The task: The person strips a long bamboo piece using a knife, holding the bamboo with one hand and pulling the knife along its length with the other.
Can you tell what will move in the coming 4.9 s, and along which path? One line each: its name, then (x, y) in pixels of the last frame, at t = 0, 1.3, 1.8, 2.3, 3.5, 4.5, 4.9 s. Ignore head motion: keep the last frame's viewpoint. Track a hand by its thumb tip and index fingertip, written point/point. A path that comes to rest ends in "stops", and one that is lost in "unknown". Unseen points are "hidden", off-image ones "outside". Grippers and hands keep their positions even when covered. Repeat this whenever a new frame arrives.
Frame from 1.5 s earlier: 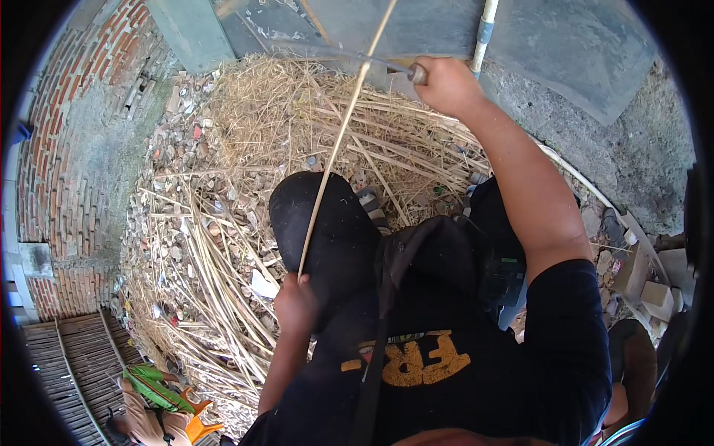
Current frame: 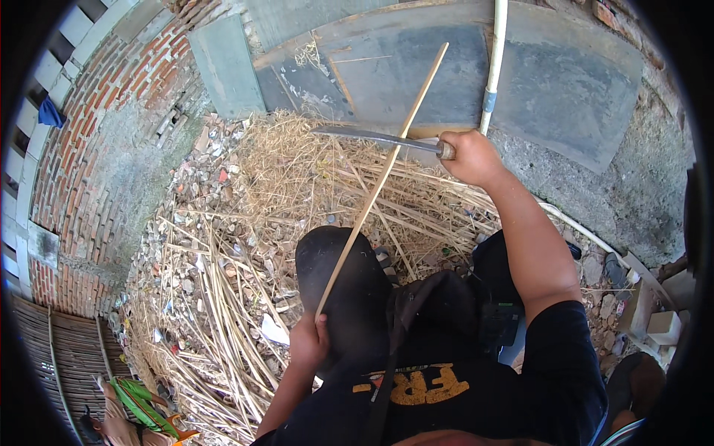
long bamboo strip: (383, 178) (377, 171) (375, 166) (376, 168) (373, 183) (373, 186) (353, 178)
long knife with wooden handle: (385, 138) (354, 201) (359, 176) (363, 173) (371, 140) (344, 210) (341, 199)
right hand: (446, 159)/(444, 143) (423, 191)/(419, 179) (433, 178)/(427, 166) (438, 177)/(433, 165) (431, 164)/(426, 155) (416, 193)/(408, 185) (407, 195)/(403, 186)

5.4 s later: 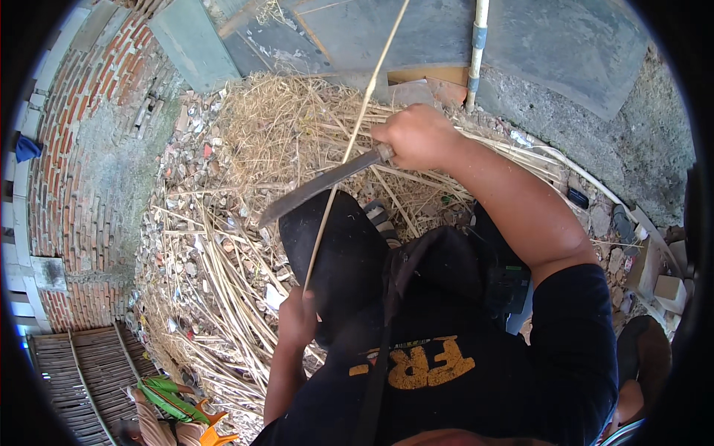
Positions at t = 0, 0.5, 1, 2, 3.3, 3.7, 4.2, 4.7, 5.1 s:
long bamboo strip: (351, 142) (357, 140) (347, 140) (359, 135) (333, 140) (328, 133) (344, 139) (354, 138) (354, 136)
long knife with wooden handle: (328, 180) (334, 165) (341, 129) (344, 186) (335, 165) (328, 143) (344, 128) (348, 107) (348, 97)
left hand: (309, 289)/(307, 298) (310, 283)/(308, 292) (312, 284)/(308, 292) (303, 277)/(305, 290) (306, 285)/(302, 294) (307, 276)/(303, 286) stops
right hand: (399, 150)/(392, 141) (404, 141)/(400, 134) (412, 130)/(405, 119) (413, 154)/(404, 146) (413, 148)/(402, 130) (405, 141)/(400, 125) (417, 133)/(410, 119) (414, 121)/(411, 110) (414, 118)/(409, 106)

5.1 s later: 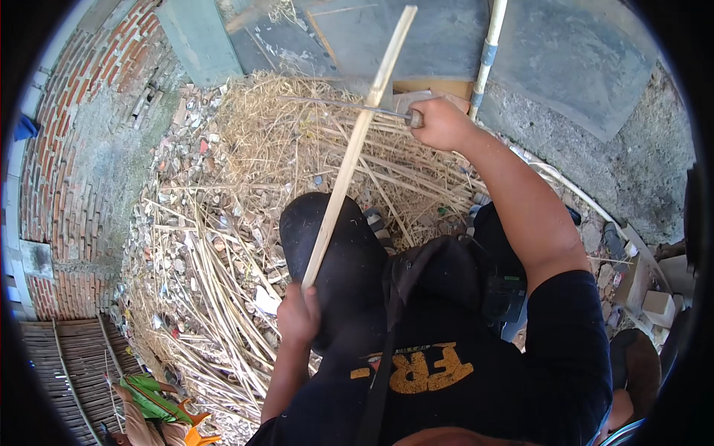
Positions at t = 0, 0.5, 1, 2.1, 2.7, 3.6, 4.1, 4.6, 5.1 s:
long bamboo strip: (355, 145) (357, 145) (355, 135) (347, 136) (343, 139) (380, 160) (366, 164) (357, 163) (354, 154)
long knife with wooden handle: (353, 106) (339, 175) (342, 132) (342, 127) (333, 155) (353, 178) (332, 171) (346, 124) (345, 127)
right hand: (417, 130)/(412, 118) (410, 160)/(407, 150) (416, 141)/(415, 128) (417, 141)/(412, 127) (413, 153)/(409, 140) (428, 155)/(419, 141) (412, 153)/(407, 140) (421, 134)/(421, 126) (413, 139)/(410, 131)

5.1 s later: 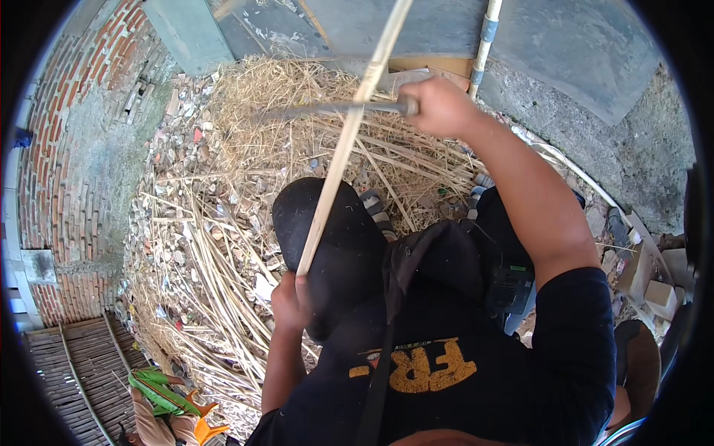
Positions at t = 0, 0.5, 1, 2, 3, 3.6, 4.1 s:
long bamboo strip: (348, 135) (343, 129) (340, 125) (350, 109) (357, 112) (343, 122) (355, 141)
long knife with wooden handle: (337, 107) (334, 97) (327, 158) (332, 157) (338, 153) (333, 159) (333, 166)
right hand: (410, 118)/(407, 109) (411, 113)/(406, 103) (405, 123)/(400, 115) (409, 139)/(403, 128) (394, 146)/(407, 130) (414, 139)/(404, 129) (414, 141)/(402, 129)

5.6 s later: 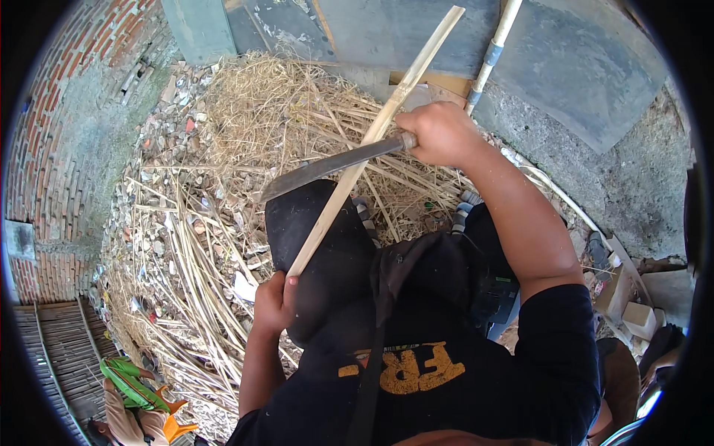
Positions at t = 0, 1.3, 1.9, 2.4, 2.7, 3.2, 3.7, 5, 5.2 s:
long bamboo strip: (373, 137) (354, 126) (356, 125) (351, 125) (350, 124) (350, 123) (350, 121) (342, 126) (348, 123)
long knife with wooden handle: (339, 161) (354, 108) (354, 112) (340, 128) (365, 88) (349, 117) (347, 124) (337, 138) (349, 108)
right hand: (416, 139)/(413, 129) (425, 129)/(424, 119) (421, 130)/(423, 118) (416, 139)/(417, 126) (422, 122)/(426, 110) (420, 134)/(422, 122) (425, 134)/(423, 122) (422, 139)/(417, 125) (422, 130)/(421, 119)

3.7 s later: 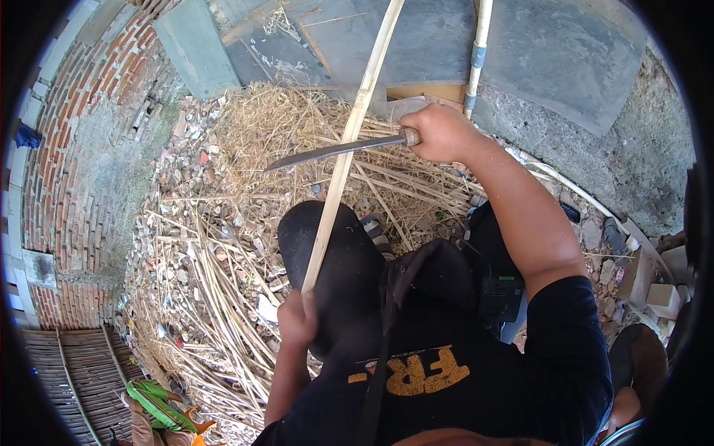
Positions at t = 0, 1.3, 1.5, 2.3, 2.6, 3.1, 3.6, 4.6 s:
long bamboo strip: (347, 145) (341, 150) (346, 147) (355, 157) (347, 159) (350, 156) (352, 151) (350, 146)
long knife with wooden handle: (343, 148) (335, 163) (343, 133) (368, 106) (333, 189) (334, 178) (335, 139) (342, 133)
right hand: (417, 147)/(414, 136) (414, 152)/(408, 140) (413, 144)/(411, 133) (419, 131)/(415, 119) (404, 160)/(397, 155) (408, 155)/(402, 150) (411, 148)/(405, 140) (408, 148)/(406, 135)

